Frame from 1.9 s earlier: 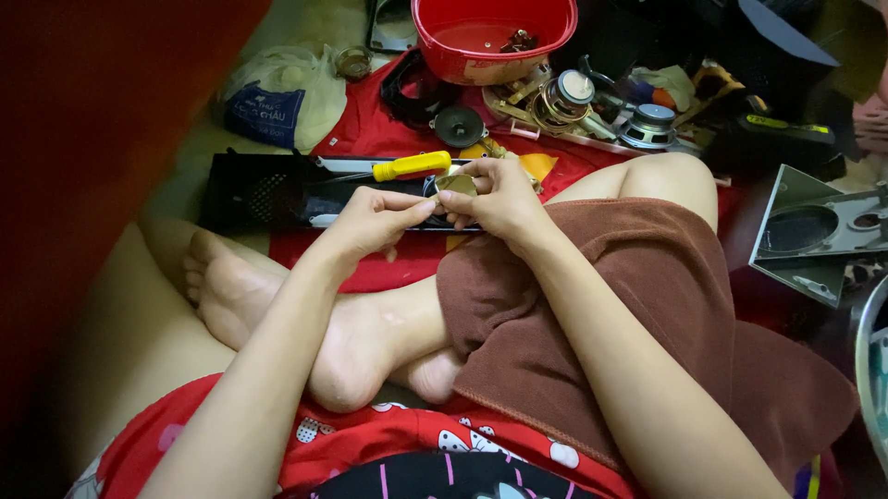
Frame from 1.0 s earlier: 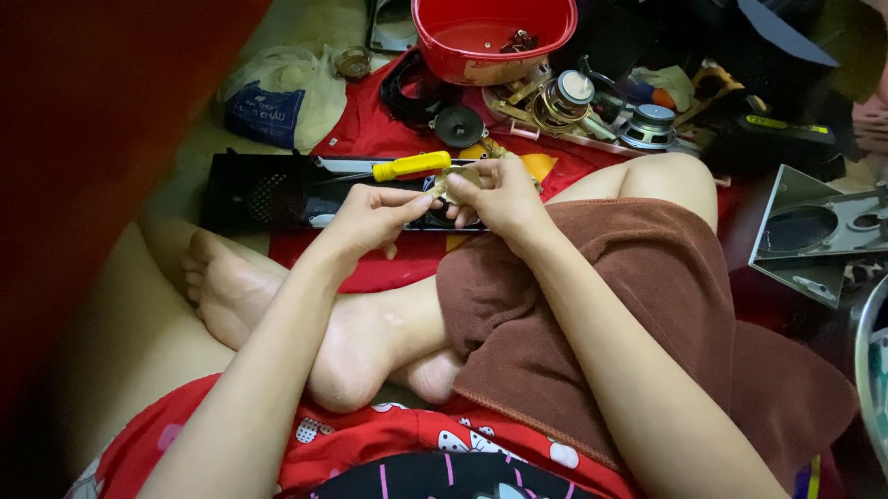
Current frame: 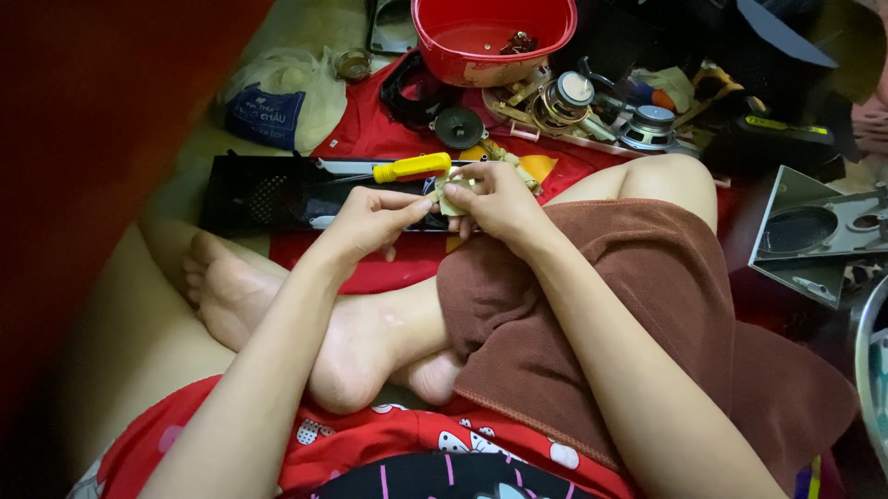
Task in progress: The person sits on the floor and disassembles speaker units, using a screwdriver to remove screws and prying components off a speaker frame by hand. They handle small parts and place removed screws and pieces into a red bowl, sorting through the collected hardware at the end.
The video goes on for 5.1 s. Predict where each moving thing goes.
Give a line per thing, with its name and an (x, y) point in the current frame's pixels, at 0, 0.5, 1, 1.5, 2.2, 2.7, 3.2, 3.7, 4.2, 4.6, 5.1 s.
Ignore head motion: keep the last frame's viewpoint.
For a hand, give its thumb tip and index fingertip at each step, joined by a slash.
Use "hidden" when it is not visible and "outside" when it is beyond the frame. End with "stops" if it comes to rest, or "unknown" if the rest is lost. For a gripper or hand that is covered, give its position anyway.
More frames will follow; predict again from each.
folded piece of sandpaper: (452, 195) (450, 198) (464, 180) (457, 194) (503, 163) (499, 166) (480, 176) (489, 176) (471, 173) (524, 142) (546, 136)
narrow green and tan circuit board: (434, 198) (433, 200) (432, 192) (443, 189) (440, 174) (405, 210) (339, 207) stops
left hand: (426, 207)/(428, 196) (427, 207)/(429, 198) (419, 179)/(428, 211) (427, 205)/(426, 213) (418, 189)/(424, 204) (384, 204)/(381, 192) (380, 188)/(380, 188) (379, 185)/(384, 187) (384, 162)/(380, 152) (482, 113)/(486, 103) (538, 96)/(534, 93)
right hand: (450, 186)/(454, 175) (447, 188)/(451, 175) (468, 163)/(466, 162) (464, 179)/(474, 162) (515, 147)/(509, 155) (508, 147)/(501, 157) (483, 157)/(481, 166) (483, 162)/(484, 168) (471, 162)/(470, 168) (535, 130)/(527, 139) (558, 124)/(548, 133)

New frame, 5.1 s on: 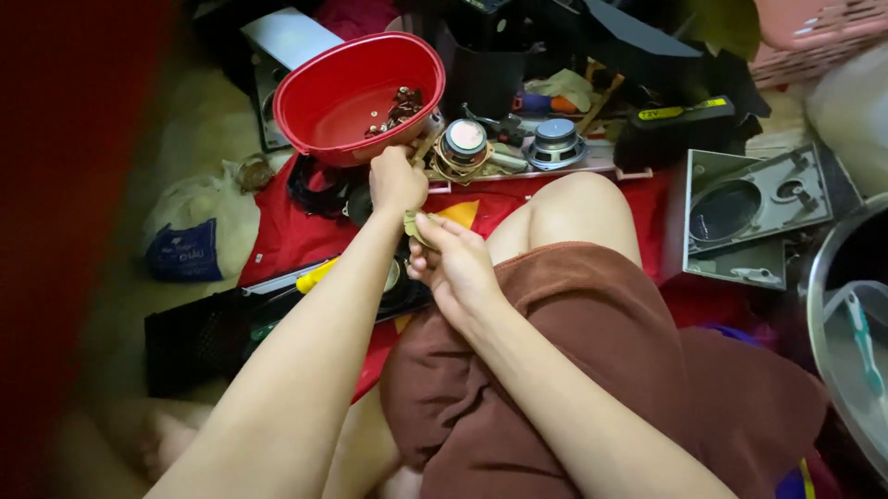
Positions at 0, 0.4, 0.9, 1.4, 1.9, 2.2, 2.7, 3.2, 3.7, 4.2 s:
folded piece of sandpaper: (415, 227) (408, 234) (317, 297) (341, 270) (319, 305) (334, 276) (320, 290) (322, 295) (335, 268) (321, 280)
narrow green and tan circuit board: (423, 147) (412, 154) (319, 278) (339, 311) (300, 332) (294, 334) (287, 343) (289, 348) (291, 342) (277, 361)
left hand: (418, 162)/(416, 158) (395, 179)/(402, 176) (341, 324)/(324, 306) (357, 319)/(366, 315) (306, 319)/(327, 335) (301, 328)/(319, 343) (296, 333)/(313, 347) (300, 333)/(315, 348) (301, 335)/(316, 347) (307, 347)/(297, 332)
right hand: (421, 213)/(418, 222) (407, 217)/(415, 228) (292, 294)/(292, 279) (319, 283)/(327, 268) (300, 321)/(304, 301) (320, 281)/(320, 269) (298, 303)/(300, 286) (300, 309)/(306, 289) (318, 271)/(325, 258) (303, 278)/(310, 266)

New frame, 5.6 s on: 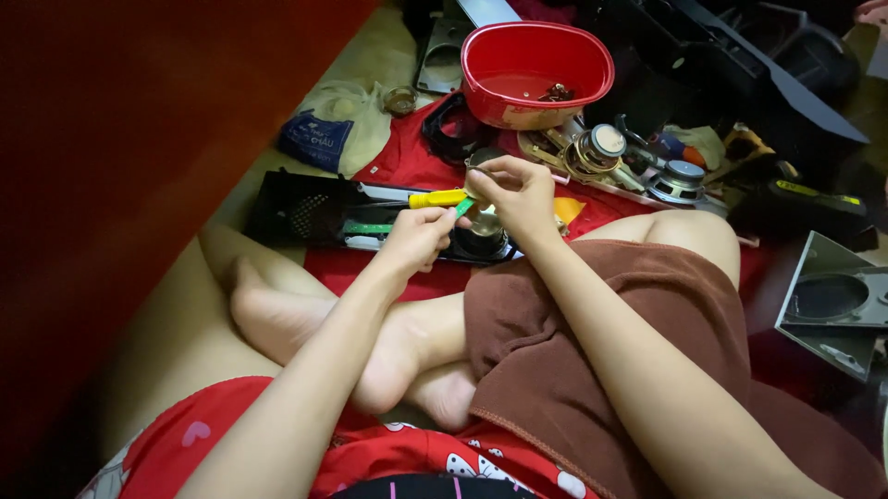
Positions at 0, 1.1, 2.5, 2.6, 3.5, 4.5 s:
folded piece of sandpaper: (479, 184) (452, 195) (449, 208) (454, 197) (431, 226) (434, 241)
narrow green and tan circuit board: (463, 207) (448, 220) (434, 205) (436, 208) (421, 218) (424, 220)
left hand: (452, 209)/(466, 221) (438, 211)/(458, 226) (422, 207)/(436, 207) (426, 208)/(443, 209) (413, 204)/(434, 204) (416, 208)/(437, 215)
right hand: (470, 176)/(475, 169) (443, 203)/(442, 188) (442, 212)/(439, 197) (450, 199)/(448, 186) (431, 222)/(433, 216) (433, 250)/(435, 244)

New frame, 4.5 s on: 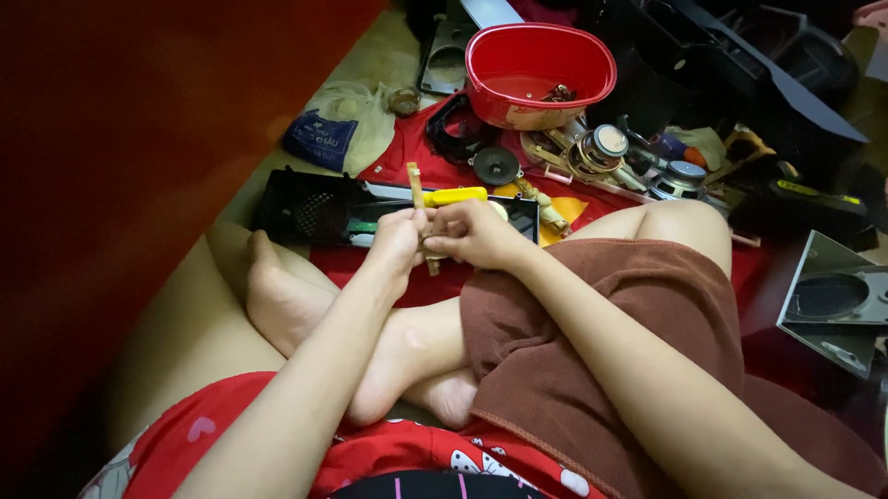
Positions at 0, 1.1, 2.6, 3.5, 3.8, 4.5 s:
folded piece of sandpaper: (431, 238) (434, 231) (436, 230) (441, 212) (431, 225) (447, 201)
narrow green and tan circuit board: (422, 218) (413, 215) (423, 216) (440, 208) (428, 210) (441, 208)
left hand: (414, 206)/(434, 214) (401, 202)/(425, 205) (414, 201)/(438, 207) (453, 239)/(447, 216) (449, 240)/(441, 214) (458, 227)/(457, 221)
right hand: (431, 247)/(433, 242) (443, 221)/(445, 211) (443, 223)/(443, 211) (452, 208)/(450, 197) (442, 224)/(439, 213) (460, 202)/(461, 195)

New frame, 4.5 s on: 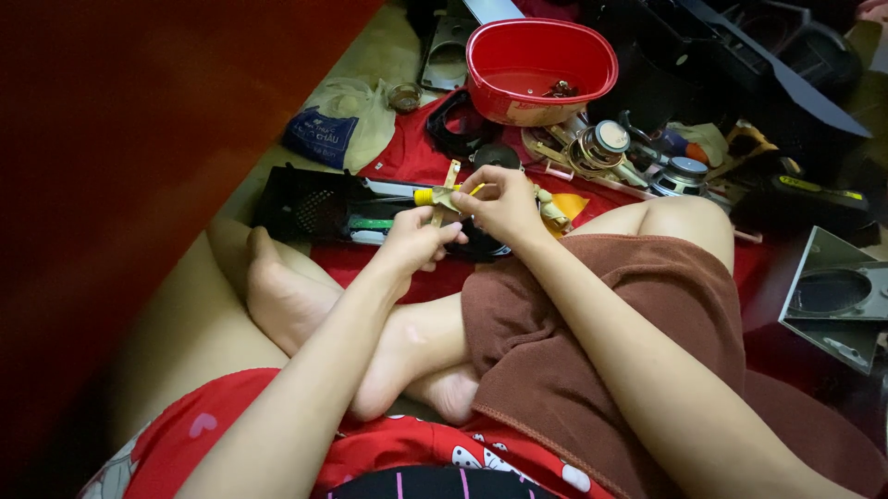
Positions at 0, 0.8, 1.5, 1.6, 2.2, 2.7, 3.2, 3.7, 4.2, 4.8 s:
narrow green and tan circuit board: (441, 207) (439, 209) (419, 197) (415, 197) (415, 197) (413, 194) (441, 202) (448, 217) (462, 225) (457, 229)
left hand: (457, 225)/(457, 219) (454, 216)/(449, 215) (430, 197)/(429, 203) (425, 194)/(425, 202) (423, 193)/(428, 201) (421, 192)/(426, 199) (444, 192)/(450, 208) (459, 212)/(450, 224) (472, 227)/(462, 230) (467, 226)/(456, 229)
right hand: (460, 201)/(461, 194) (458, 216)/(460, 207) (454, 205)/(451, 188) (454, 203)/(450, 189) (448, 210)/(451, 198) (446, 212)/(449, 202) (454, 193)/(461, 184) (448, 200)/(453, 188) (455, 190)/(462, 179) (449, 201)/(454, 190)

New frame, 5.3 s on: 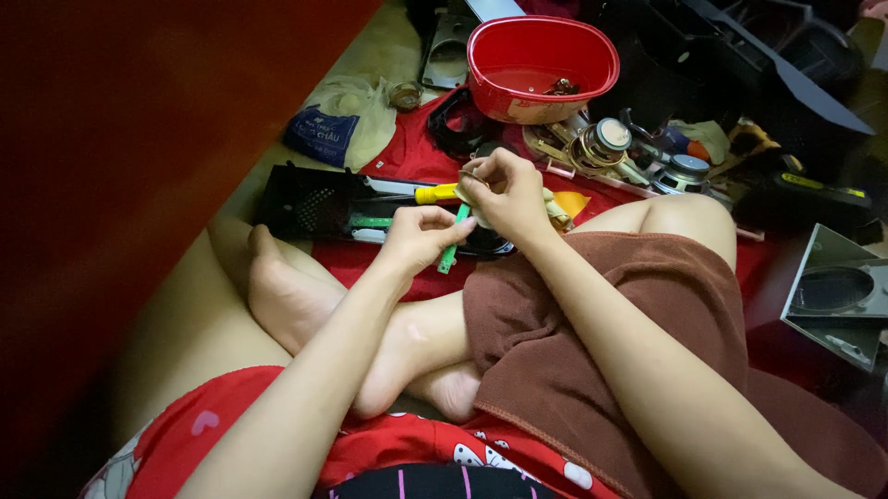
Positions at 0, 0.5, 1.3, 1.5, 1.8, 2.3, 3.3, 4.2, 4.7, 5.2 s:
folded piece of sandpaper: (469, 183) (465, 192) (536, 171) (567, 181) (551, 199) (479, 209) hidden hidden hidden hidden
narrow green and tan circuit board: (459, 222) (461, 221) (435, 198) (422, 198) (440, 232) (448, 235) (446, 227) (457, 204) (469, 187) (463, 185)
yellow-handled screwdriver: (434, 193) (434, 193) (434, 193) (434, 193) (434, 193) (424, 193) (531, 154) (500, 166) stops
left hand: (468, 224)/(458, 229) (470, 223)/(463, 226) (409, 207)/(414, 220) (397, 204)/(404, 221) (415, 233)/(420, 243) (419, 240)/(416, 253) (422, 233)/(430, 242) (402, 189)/(433, 209) (411, 189)/(424, 197) (407, 188)/(419, 192)
right hand: (463, 185)/(475, 182) (461, 193)/(470, 188) (539, 165)/(547, 164) (570, 186)/(574, 179) (562, 199)/(562, 186) (473, 195)/(481, 174) (559, 159)/(573, 158) (508, 176)/(507, 175) (528, 169)/(527, 163) (522, 171)/(519, 166)

